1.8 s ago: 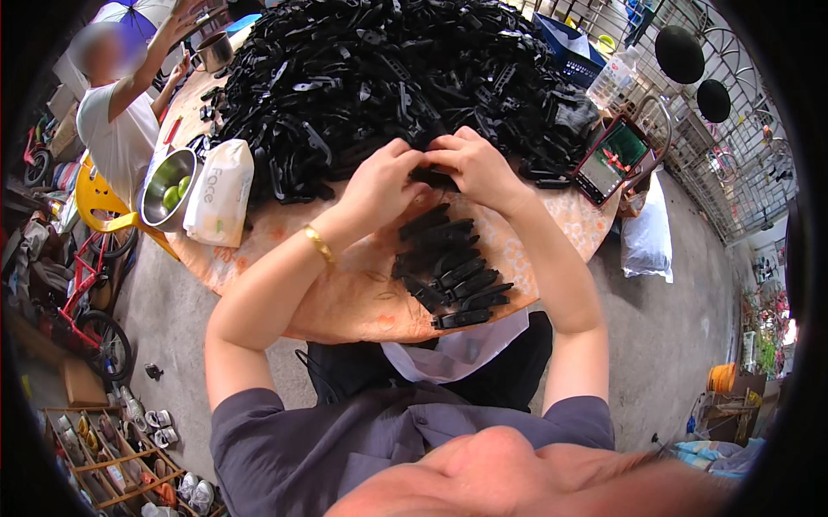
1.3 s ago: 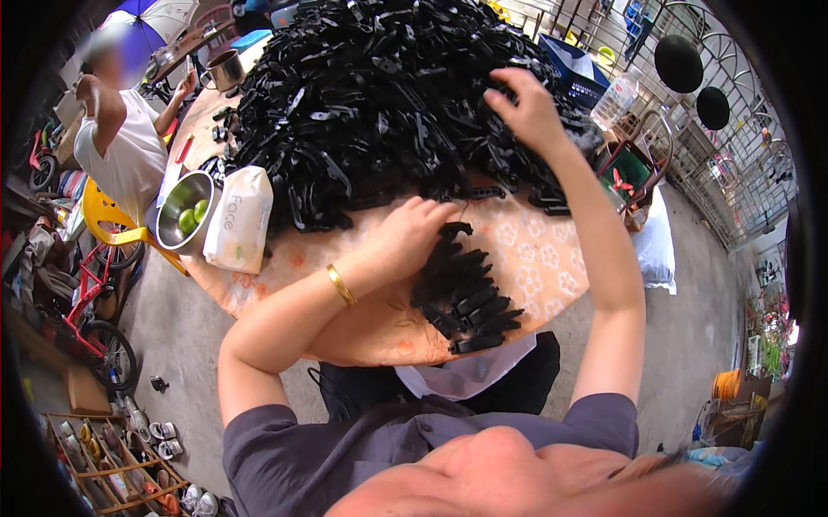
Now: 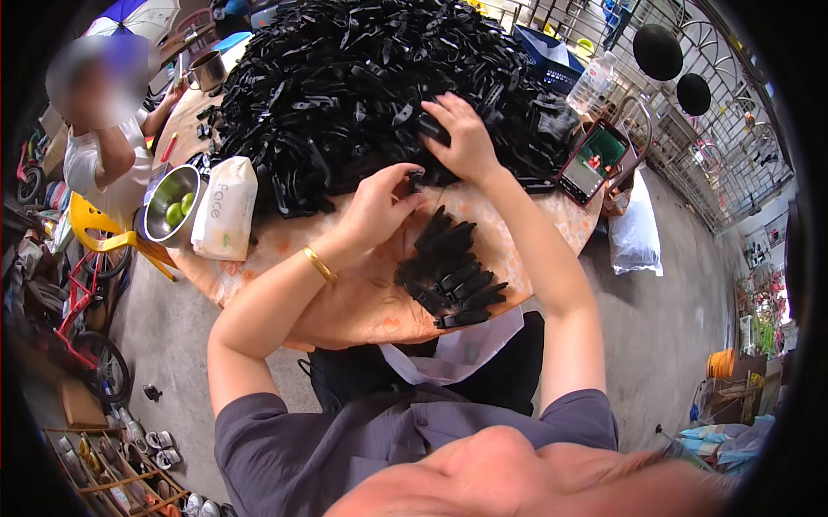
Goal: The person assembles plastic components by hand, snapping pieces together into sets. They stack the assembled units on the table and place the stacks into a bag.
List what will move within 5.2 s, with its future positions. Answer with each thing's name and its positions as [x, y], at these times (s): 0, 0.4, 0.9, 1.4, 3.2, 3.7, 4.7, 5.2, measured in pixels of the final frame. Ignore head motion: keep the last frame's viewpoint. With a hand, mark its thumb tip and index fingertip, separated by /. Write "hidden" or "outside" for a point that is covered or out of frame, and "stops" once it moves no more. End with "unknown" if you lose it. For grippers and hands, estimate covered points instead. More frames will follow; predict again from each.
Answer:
black plastic clip: [410, 182] [399, 185] [406, 184] [411, 179] [456, 246] [456, 246] [456, 246] hidden
black plastic clip: hidden hidden hidden hidden [421, 185] [435, 190] [427, 187] [453, 234]
black plastic clip half: hidden hidden hidden hidden hidden [475, 204] [446, 189] hidden
left hand: [421, 200]/[420, 169] [415, 196]/[411, 187] [409, 185]/[413, 177] [407, 184]/[410, 169] [413, 194]/[414, 174] [412, 186]/[420, 179] [418, 195]/[418, 169] [440, 238]/[450, 219]
right hand: [422, 137]/[426, 105] [430, 172]/[435, 135] [435, 183]/[425, 162] [432, 187]/[431, 167] [444, 190]/[428, 179] [482, 212]/[471, 197] [434, 205]/[431, 175] [474, 169]/[467, 163]

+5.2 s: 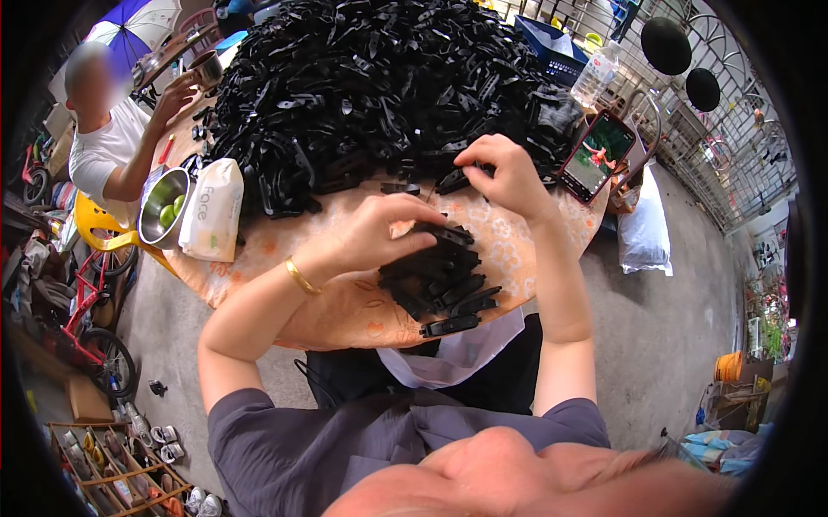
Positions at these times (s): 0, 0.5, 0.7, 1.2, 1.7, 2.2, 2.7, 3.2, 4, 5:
black plastic clip: [442, 234] [476, 251] stops
black plastic clip: [454, 180] [424, 182] [430, 170] [407, 165] [408, 173] [412, 178] [439, 223] hidden hidden hidden
black plastic clip half: hidden hidden hidden hidden hidden hidden [400, 189] [417, 194] [399, 171] [424, 184]
black plastic clip: hidden hidden hidden hidden hidden hidden hidden hidden [388, 190] [409, 190]
left hand: [429, 239]/[440, 219] [407, 192]/[411, 175] [421, 202]/[418, 167] [384, 164]/[398, 151] [391, 167]/[407, 156] [405, 196]/[405, 166] [424, 239]/[430, 205] [356, 176]/[350, 152] [392, 173]/[403, 182] [405, 204]/[410, 174]
right hand: [467, 165]/[460, 158] [445, 188]/[434, 173] [422, 173]/[419, 152] [432, 163]/[426, 143] [418, 179]/[422, 173] [423, 185]/[429, 145] [430, 171]/[420, 163] [415, 203]/[408, 186] [413, 192]/[409, 177] [424, 206]/[419, 175]

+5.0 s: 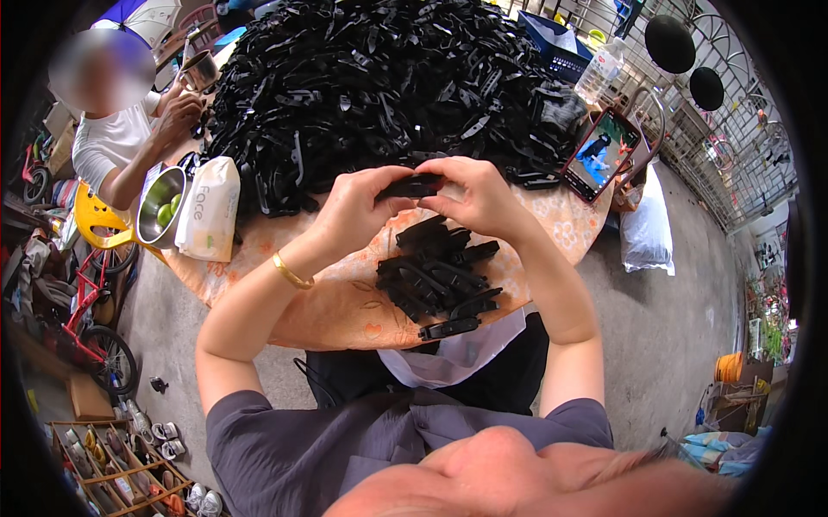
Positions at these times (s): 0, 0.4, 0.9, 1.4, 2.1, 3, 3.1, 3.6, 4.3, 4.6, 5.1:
black plastic clip: [409, 187] [434, 235] [424, 230] [424, 230] [424, 230] hidden hidden hidden hidden hidden hidden
black plastic clip half: hidden [451, 144] [453, 140] [443, 164] [422, 178] hidden hidden hidden hidden hidden hidden
black plastic clip: hidden hidden [341, 149] [362, 165] [404, 178] [439, 241] [442, 242] [447, 245] [447, 245] [447, 245] hidden
black plastic clip: hidden hidden hidden hidden hidden hidden hidden [344, 143] [410, 173] [420, 181] [422, 180]
left hand: [405, 202]/[410, 172] [425, 252]/[434, 219] [337, 182]/[348, 165] [369, 164]/[366, 159] [403, 190]/[403, 165] [429, 252]/[446, 227] [429, 256]/[445, 230] [348, 145]/[341, 135] [386, 160]/[400, 164] [402, 170]/[415, 169] [409, 196]/[415, 161]
right hand: [424, 204]/[419, 172] [445, 156]/[445, 139] [447, 151]/[442, 134] [429, 185]/[426, 157] [421, 195]/[419, 171] [430, 185]/[437, 171] [429, 197]/[434, 177] [437, 171]/[430, 151] [429, 184]/[422, 162] [425, 195]/[415, 170] [428, 198]/[423, 167]

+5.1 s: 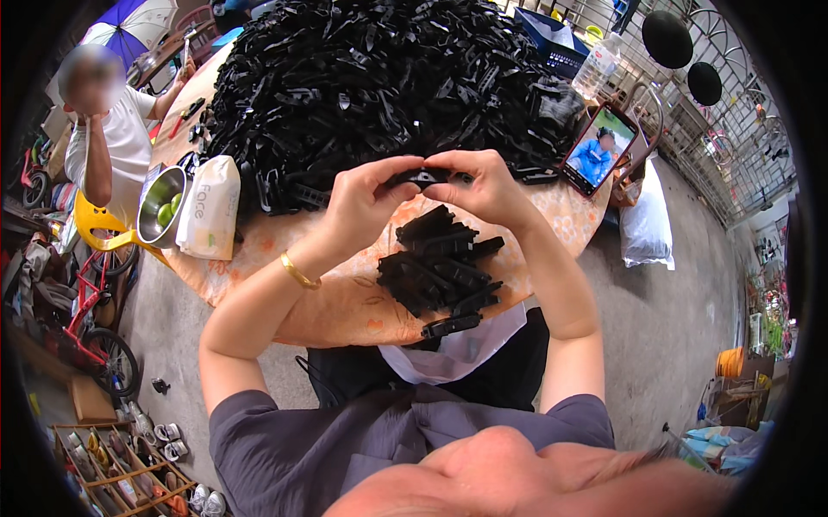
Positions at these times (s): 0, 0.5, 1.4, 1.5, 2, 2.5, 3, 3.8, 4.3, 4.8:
bunch of assembled black plastic clips: [439, 269] [440, 270] [477, 309] [477, 309] [486, 303] [464, 303] [452, 344] hidden hidden hidden
black plastic clip: [422, 176] [429, 206] hidden hidden hidden hidden hidden hidden hidden hidden
black plastic clip: hidden hidden hidden hidden hidden hidden hidden [378, 216] [380, 173] [387, 169]
black plastic clip half: hidden hidden hidden hidden hidden hidden hidden [412, 156] [425, 142] [412, 168]
left hand: [409, 192]/[414, 158] [403, 296]/[432, 172] [429, 351]/[499, 301] [430, 352]/[500, 303] [439, 364]/[495, 357] [344, 134]/[326, 114] [352, 145]/[317, 111] [379, 228]/[369, 207] [369, 158]/[369, 148] [371, 149]/[390, 159]
right hand: [427, 194]/[422, 163] [463, 265]/[439, 185] [476, 348]/[488, 320] [480, 347]/[489, 323] [496, 357]/[507, 350] [443, 330]/[458, 273] [469, 365]/[465, 349] [422, 171]/[412, 150] [420, 156]/[414, 136] [406, 173]/[397, 158]

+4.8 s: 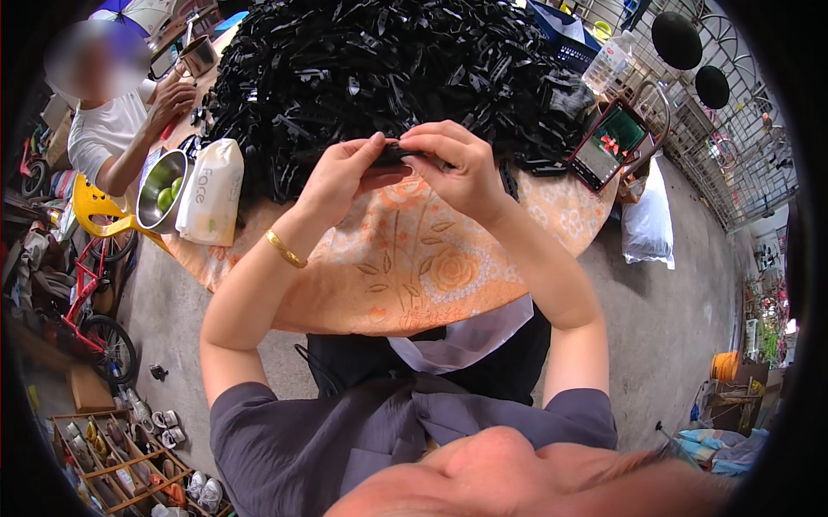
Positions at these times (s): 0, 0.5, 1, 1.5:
black plastic clip: [395, 154] [406, 152] [414, 167] [432, 250]
left hand: [379, 134]/[398, 145] [397, 167]/[399, 128] [408, 187]/[416, 157] [360, 172]/[354, 152]
right hand: [414, 159]/[407, 143] [411, 171]/[410, 135] [437, 141]/[431, 126] [476, 142]/[454, 126]

